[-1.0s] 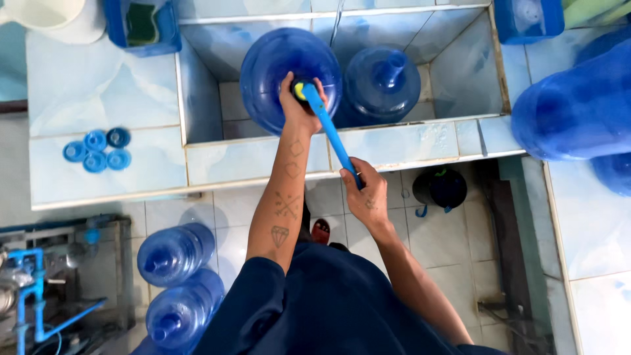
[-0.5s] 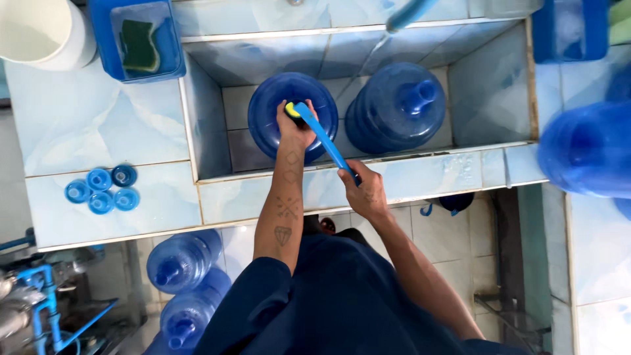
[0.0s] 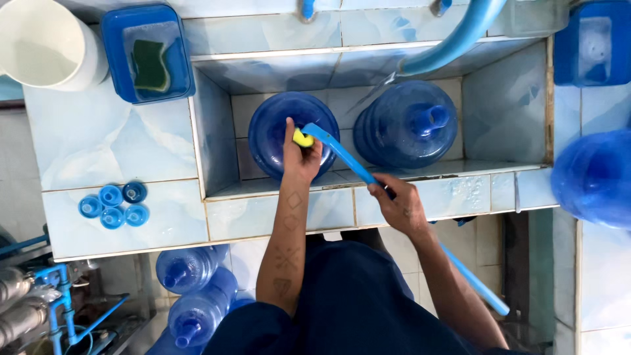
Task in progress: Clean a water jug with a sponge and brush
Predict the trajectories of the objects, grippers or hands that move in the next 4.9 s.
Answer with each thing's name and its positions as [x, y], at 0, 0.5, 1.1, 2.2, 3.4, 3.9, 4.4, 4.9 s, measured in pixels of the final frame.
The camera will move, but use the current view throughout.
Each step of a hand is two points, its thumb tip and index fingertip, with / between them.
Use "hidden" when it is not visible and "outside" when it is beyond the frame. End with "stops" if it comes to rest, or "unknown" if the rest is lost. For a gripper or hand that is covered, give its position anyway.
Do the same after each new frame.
dark blue water jug: [293, 135] [293, 135] [293, 135] [293, 135] [293, 135] [308, 133] [275, 133] [269, 139]
translucent blue water jug: [405, 125] [405, 125] [405, 125] [405, 125] [405, 125] [405, 125] [374, 113] [351, 112]
long blue hooked brush handle: [394, 198] [398, 67] [364, 37] [352, 24] stops
yellow and green sponge: [303, 138] [311, 172] [339, 195] [355, 120] [582, 61] [594, 46] stops
left hand: [289, 118]/[303, 127] [320, 161]/[312, 157] [341, 187]/[338, 183] [344, 97]/[342, 104] [419, 141]/[411, 133] [347, 139]/[329, 118] [271, 130]/[267, 119] [279, 106]/[266, 93]
right hand: [371, 184]/[370, 177] [351, 57]/[348, 43] [320, 39]/[315, 31] [409, 84]/[410, 74] [583, 66]/[584, 70] [463, 96]/[471, 81] [360, 111]/[361, 99] [345, 110]/[344, 95]

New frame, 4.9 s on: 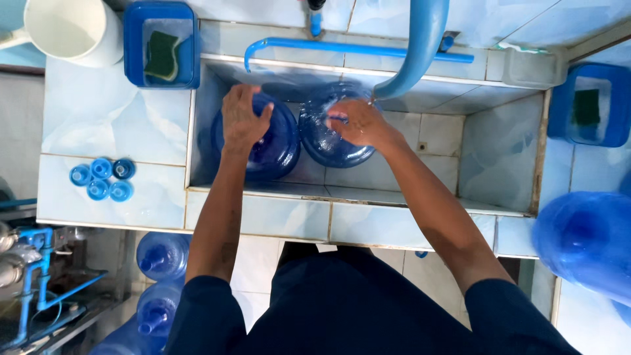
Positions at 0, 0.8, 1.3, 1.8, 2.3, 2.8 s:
translucent blue water jug: [338, 125] [343, 120] [346, 117] [353, 118] [362, 119] [362, 122]
left hand: [271, 109]/[260, 95] [308, 0]/outside [374, 115]/[356, 102] [374, 101]/[364, 83] [381, 101]/[372, 80] [377, 101]/[365, 86]
right hand: [329, 121]/[332, 108] [419, 199]/[418, 201] [417, 200]/[417, 203] [418, 192]/[417, 196] [420, 190]/[420, 196] [417, 195]/[416, 199]

